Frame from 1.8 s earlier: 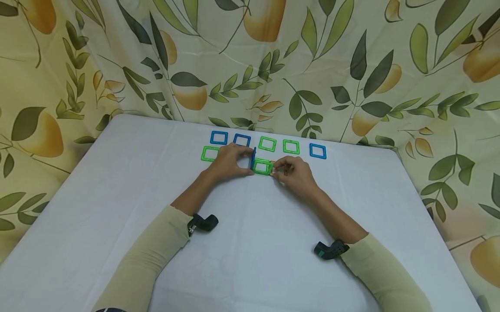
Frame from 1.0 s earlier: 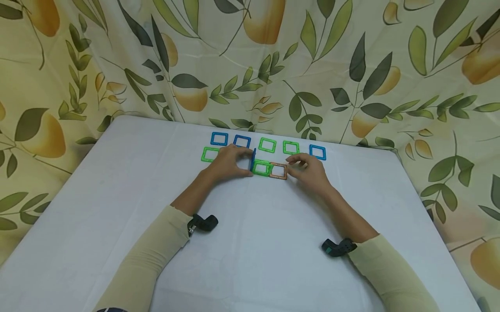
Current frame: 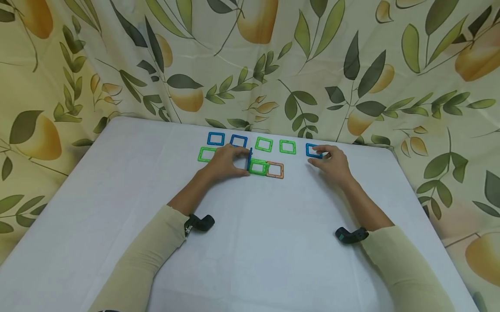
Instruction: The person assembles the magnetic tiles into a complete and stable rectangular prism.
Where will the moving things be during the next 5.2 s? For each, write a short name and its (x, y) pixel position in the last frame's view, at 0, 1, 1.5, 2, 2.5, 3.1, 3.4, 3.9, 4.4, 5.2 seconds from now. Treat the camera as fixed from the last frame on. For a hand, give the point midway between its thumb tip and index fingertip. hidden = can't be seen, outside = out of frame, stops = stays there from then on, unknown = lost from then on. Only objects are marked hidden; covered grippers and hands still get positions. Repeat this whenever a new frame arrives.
blue square magnetic tile: (314, 151) (314, 150) (314, 151) (315, 151) (317, 150) (316, 150) (316, 151) (314, 152) (311, 153) (300, 156)

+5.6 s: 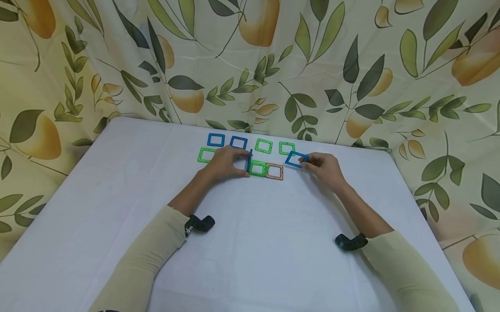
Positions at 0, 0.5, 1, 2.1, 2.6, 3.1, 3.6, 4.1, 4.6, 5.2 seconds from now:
blue square magnetic tile: (297, 159) (295, 163) (292, 166) (285, 171) (282, 171) (279, 172) stops
right hand: (310, 162) (309, 165) (305, 169) (298, 173) (297, 174) (294, 174) (293, 175) (291, 175) (291, 174) (287, 175)

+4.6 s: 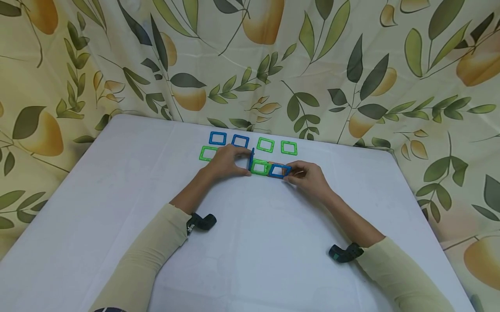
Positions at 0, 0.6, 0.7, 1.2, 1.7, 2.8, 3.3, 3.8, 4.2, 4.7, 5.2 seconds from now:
blue square magnetic tile: (280, 171) (280, 172) (279, 172) (277, 176) (259, 183) (254, 182) stops
right hand: (293, 174) (289, 175) (288, 176) (283, 182) (270, 196) (276, 181) (288, 165) (300, 153) (303, 151) stops

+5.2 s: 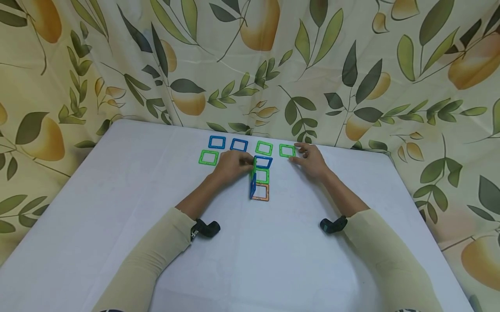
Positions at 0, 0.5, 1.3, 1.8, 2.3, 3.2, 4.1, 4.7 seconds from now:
right hand: (302, 151) (302, 150) (303, 151) (305, 151) (303, 153) (303, 155) (300, 161) (297, 165)

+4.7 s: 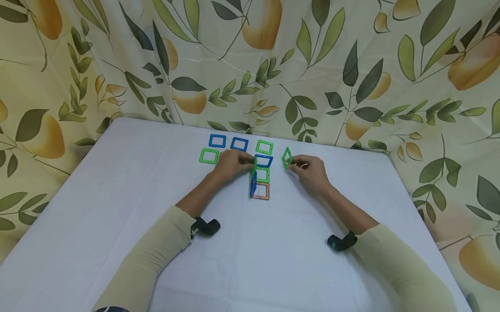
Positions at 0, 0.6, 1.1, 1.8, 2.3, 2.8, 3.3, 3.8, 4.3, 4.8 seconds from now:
green square magnetic tile: (287, 158) (284, 163) (281, 166) (280, 169) (277, 170) (273, 170) stops
right hand: (297, 165) (293, 170) (289, 175) (287, 177) (284, 178) (281, 179) stops

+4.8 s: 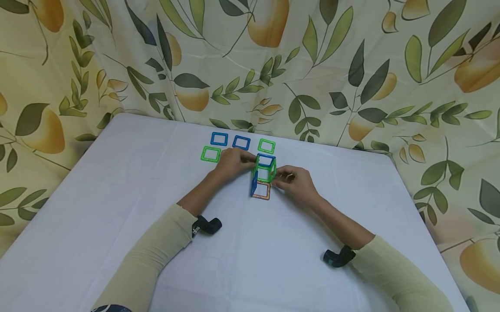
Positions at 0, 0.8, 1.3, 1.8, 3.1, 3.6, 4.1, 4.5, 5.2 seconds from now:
right hand: (282, 179) (280, 181) (280, 181) (280, 181) (288, 163) (287, 157) (285, 151) stops

